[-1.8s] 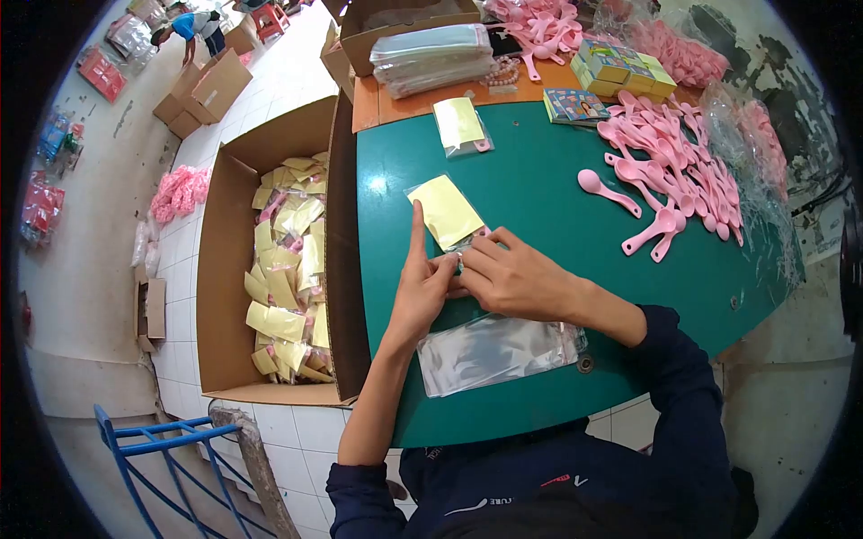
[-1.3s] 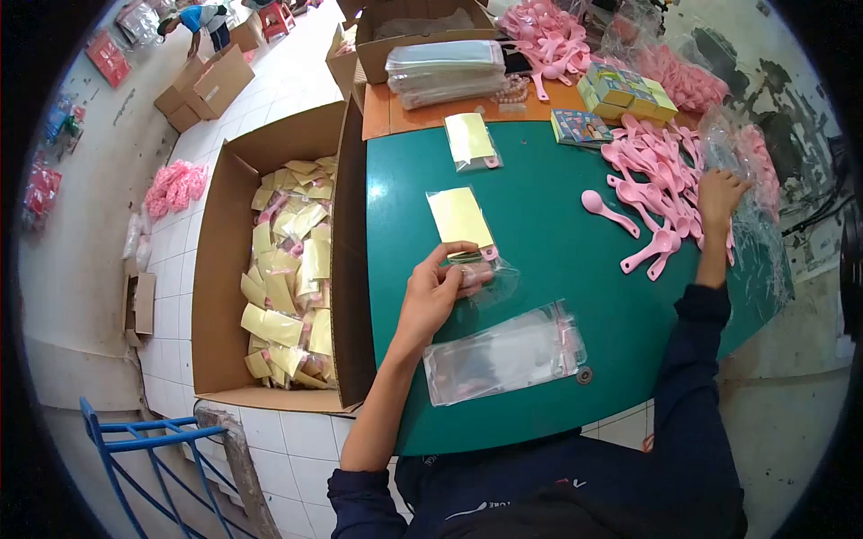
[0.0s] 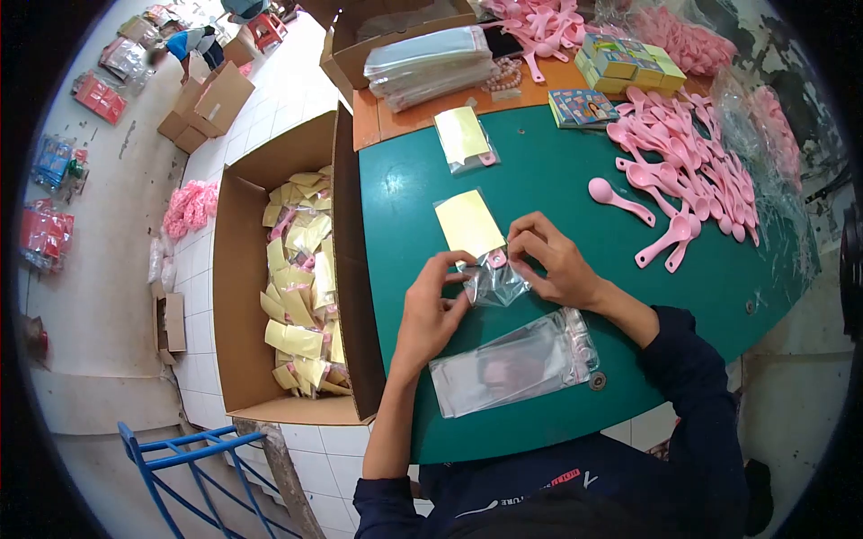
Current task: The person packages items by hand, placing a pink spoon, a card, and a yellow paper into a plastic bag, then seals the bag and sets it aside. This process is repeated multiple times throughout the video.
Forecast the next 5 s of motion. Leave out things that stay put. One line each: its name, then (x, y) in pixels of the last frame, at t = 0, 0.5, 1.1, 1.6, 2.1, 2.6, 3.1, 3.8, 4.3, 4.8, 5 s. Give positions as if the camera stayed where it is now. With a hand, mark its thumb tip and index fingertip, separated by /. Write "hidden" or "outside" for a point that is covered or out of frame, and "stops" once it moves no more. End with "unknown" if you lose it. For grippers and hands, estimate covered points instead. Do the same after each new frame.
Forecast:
clear bag packed with yellow card and pink spoon: (476, 240) (475, 235) (477, 230) (478, 230) (477, 231) (451, 187) (431, 143) stops
clear plastic bag: hidden hidden hidden hidden hidden hidden (519, 363) (516, 348) (510, 344) (520, 339) (526, 327)
pink plastic spoon: (619, 201) (619, 201) (619, 201) (619, 201) (619, 201) (619, 201) (619, 201) (624, 210) (572, 286) (562, 295) (549, 308)
left hand: (468, 286)/(466, 258) (478, 287)/(468, 280) (481, 274)/(472, 275) (477, 265)/(457, 261) (475, 270)/(459, 241) (446, 262)/(420, 231) (534, 332)/(527, 309) (525, 321)/(521, 308) (526, 308)/(521, 276) (536, 319)/(539, 279) (532, 292)/(531, 255)
right hand: (517, 264)/(518, 254) (514, 262)/(516, 255) (516, 238)/(517, 240) (517, 238)/(525, 237) (516, 243)/(503, 220) (487, 195)/(473, 179) (638, 226)/(643, 214) (636, 220)/(630, 205) (589, 282)/(578, 275) (583, 289)/(575, 266) (580, 285)/(580, 248)

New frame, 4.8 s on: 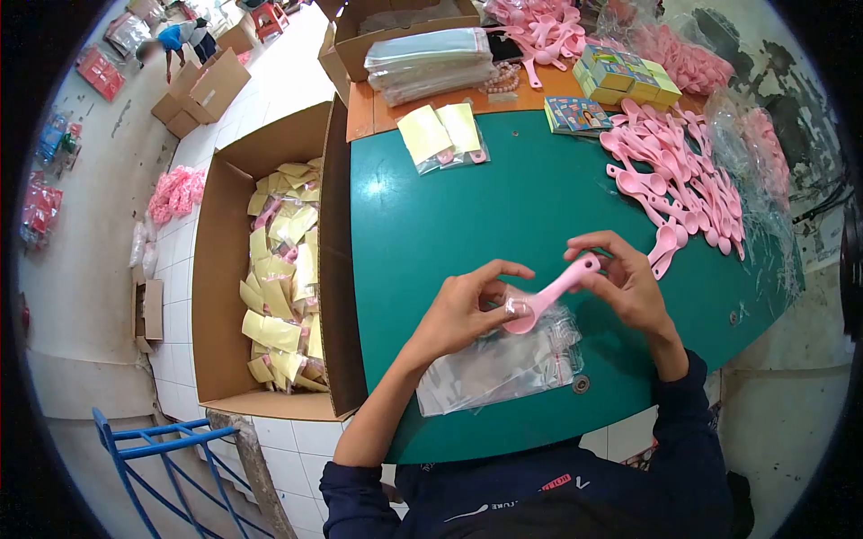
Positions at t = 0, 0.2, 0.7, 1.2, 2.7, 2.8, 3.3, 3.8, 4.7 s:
clear plastic bag: (506, 337) (513, 323) (504, 309) (483, 290) (514, 251) (524, 249) (491, 222) (491, 220) (492, 238)
pink plastic spoon: (550, 294) (537, 306) (514, 323) (475, 311) (501, 265) (510, 266) hidden hidden hidden
picture card with yellow back: hidden hidden hidden (577, 113) (515, 244) (516, 244) (491, 201) (492, 201) (491, 216)
left hand: (522, 317)/(526, 278) (521, 288)/(520, 252) (479, 263)/(515, 263) (468, 249)/(489, 248) (478, 269)/(470, 239) (476, 266)/(475, 246) (466, 254)/(447, 228) (469, 279)/(464, 236) (470, 268)/(460, 220)
right hand: (571, 288)/(564, 265) (569, 284)/(570, 247) (563, 183)/(544, 200) (598, 104)/(601, 100) (540, 240)/(554, 237) (535, 239)/(546, 236) (529, 265)/(511, 229) (484, 290)/(490, 276) (672, 177)/(672, 164)

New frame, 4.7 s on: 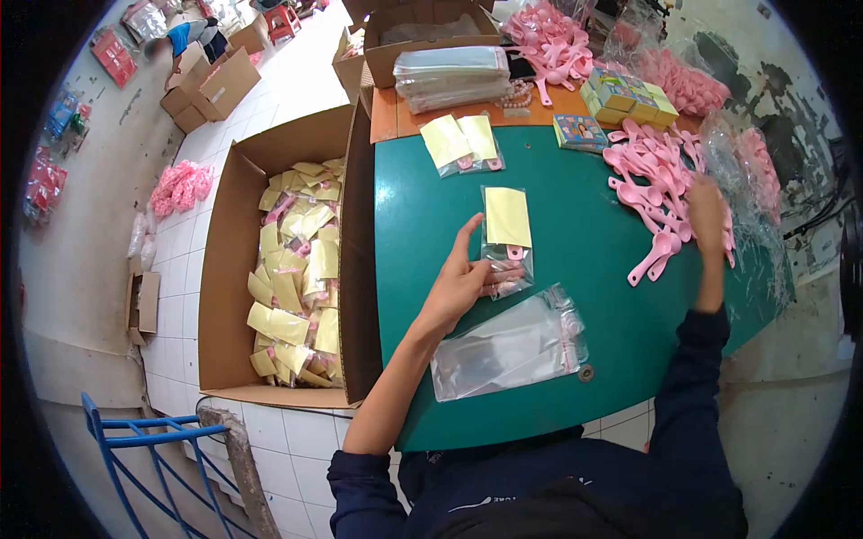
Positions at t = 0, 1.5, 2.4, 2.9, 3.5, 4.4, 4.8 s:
clear plastic bag: (508, 236) (495, 225) (495, 216) (496, 117) stops
picture card with yellow back: (507, 217) (495, 218) (494, 209) (494, 113) stops
clear plastic bag: hidden hidden (509, 343) (515, 336) (514, 341) (495, 287) (496, 272)
pink plastic spoon: hidden hidden hidden (659, 263) (615, 294) (555, 205) (534, 226)
pink plastic spoon: hidden hidden hidden (645, 264) (597, 291) (608, 271) (608, 271)
left hand: (489, 260)/(480, 219) (492, 253)/(483, 257) (485, 246)/(467, 222) (531, 315)/(529, 291) (524, 307)/(522, 295) (500, 267)/(494, 253) (497, 257)/(493, 234)
right hand: (667, 190)/(668, 177) (529, 233)/(534, 235) (528, 214)/(518, 203) (649, 226)/(646, 198) (611, 288)/(601, 270) (564, 199)/(563, 181) (546, 215)/(544, 197)

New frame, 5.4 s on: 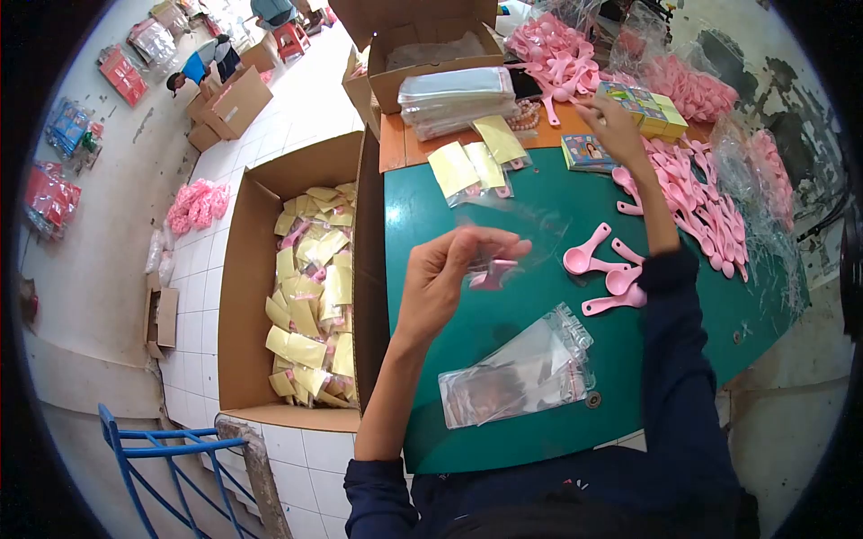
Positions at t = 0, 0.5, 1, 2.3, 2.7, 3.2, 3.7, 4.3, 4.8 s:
clear plastic bag: (506, 249) (502, 271) (518, 281) (516, 244) (505, 253) (510, 251) (506, 268) (503, 271) (515, 266)
pink plastic spoon: (494, 274) (488, 294) (501, 302) (521, 265) (518, 270) (515, 276) (511, 281) (512, 280) (516, 285)
picture card with yellow back: (588, 151) (592, 146) (558, 227) (516, 226) (508, 234) (509, 233) (506, 248) (501, 246) (511, 250)
left hand: (470, 232)/(512, 242) (498, 226)/(523, 243) (512, 240)/(523, 256) (492, 293)/(473, 262) (477, 287)/(490, 292) (476, 284)/(505, 301) (490, 294)/(506, 304) (487, 306)/(495, 295) (511, 328)/(513, 296)
right hand: (580, 122)/(587, 127) (607, 142)/(614, 147) (589, 212)/(585, 196) (547, 281)/(544, 255) (508, 303)/(507, 287) (501, 311)/(506, 300) (529, 352)/(530, 340) (531, 297)/(531, 277) (540, 294)/(543, 282)

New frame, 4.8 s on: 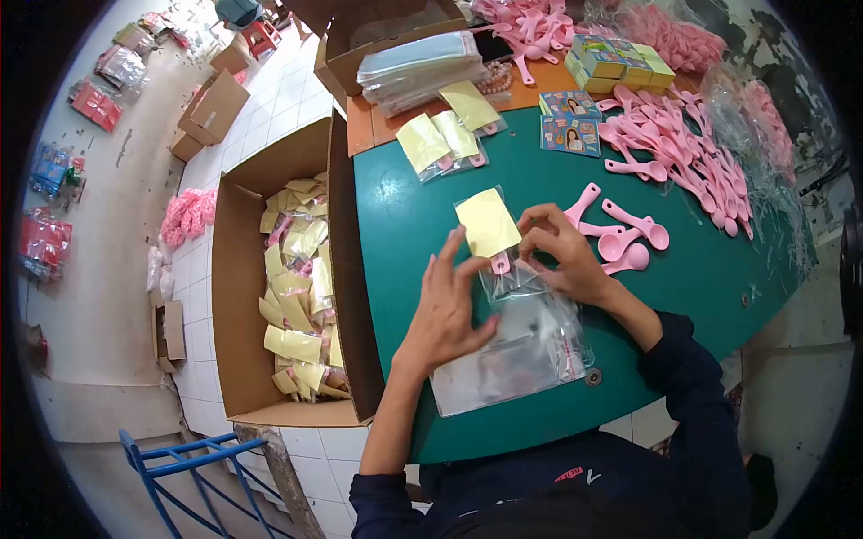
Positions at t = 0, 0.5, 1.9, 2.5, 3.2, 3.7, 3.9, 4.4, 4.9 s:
clear plastic bag: (495, 240) (490, 237) (479, 224) (442, 149) stops
pink plastic spoon: (499, 260) (491, 265) (488, 260) (447, 179) stops
picture card with yellow back: (488, 222) (486, 228) (476, 217) (438, 144) stops
clear plastic bag: hidden hidden (494, 343) (489, 351) (497, 329) (502, 309) (501, 308) (513, 282) (477, 266)
pink plastic spoon: (580, 206) (580, 206) (580, 206) (575, 217) (547, 245) (581, 243) (568, 255) (537, 266) (463, 304)
picture card with yellow back: hidden hidden hidden hidden hidden hidden hidden (554, 112) (568, 131)
left hand: (495, 307)/(492, 273) (486, 283)/(476, 274) (469, 257)/(457, 231) (526, 327)/(522, 297) (506, 306)/(500, 298) (500, 299)/(497, 288) (513, 309)/(509, 290) (508, 278)/(523, 256) (441, 249)/(482, 248)
right hand: (524, 268)/(525, 255) (526, 266)/(525, 256) (518, 241)/(506, 221) (573, 216)/(565, 186) (570, 248)/(561, 231) (600, 234)/(604, 206) (587, 234)/(606, 204) (557, 238)/(576, 217) (579, 131)/(586, 112)

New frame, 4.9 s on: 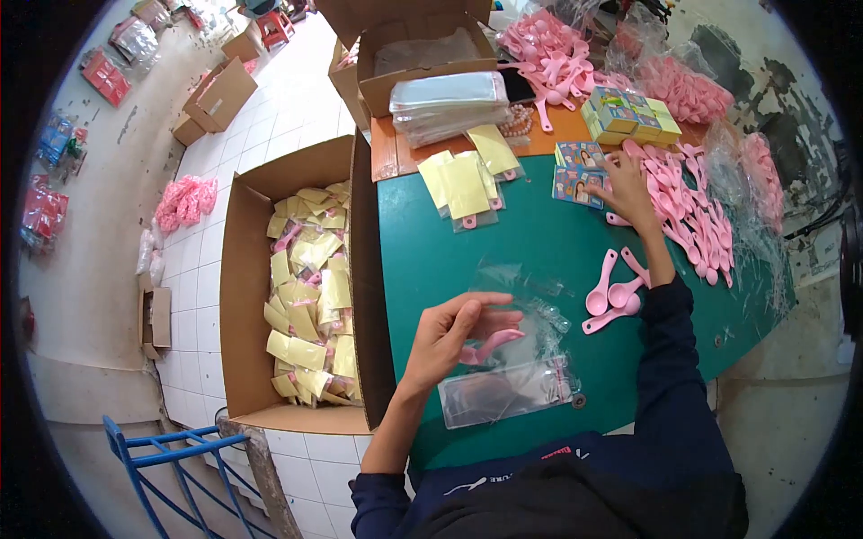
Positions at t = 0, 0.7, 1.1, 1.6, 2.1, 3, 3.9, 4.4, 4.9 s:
clear plastic bag: (506, 317) (505, 333) (524, 330) (535, 337) (502, 314) (494, 322) (498, 321) (517, 333) (511, 329)
pink plastic spoon: (491, 345) (490, 346) (510, 345) (523, 344) (520, 327) (505, 343) (506, 344) (528, 345) (526, 362)
picture card with yellow back: (580, 186) (566, 254) (554, 320) (527, 333) (498, 298) (492, 306) (496, 302) (514, 309) (511, 322)
left hand: (475, 299)/(505, 298) (496, 297)/(516, 304) (520, 318)/(525, 296) (488, 365)/(479, 297) (481, 351)/(467, 315) (488, 365)/(473, 319) (493, 380)/(501, 366) (486, 383)/(493, 359) (505, 378)/(497, 374)
right hand: (590, 188)/(597, 170) (602, 237)/(595, 228) (569, 308)/(566, 292) (551, 333)/(565, 323) (528, 353)/(522, 322) (521, 404)/(520, 392) (527, 348)/(500, 322) (538, 361)/(535, 350) (538, 364)/(541, 360)

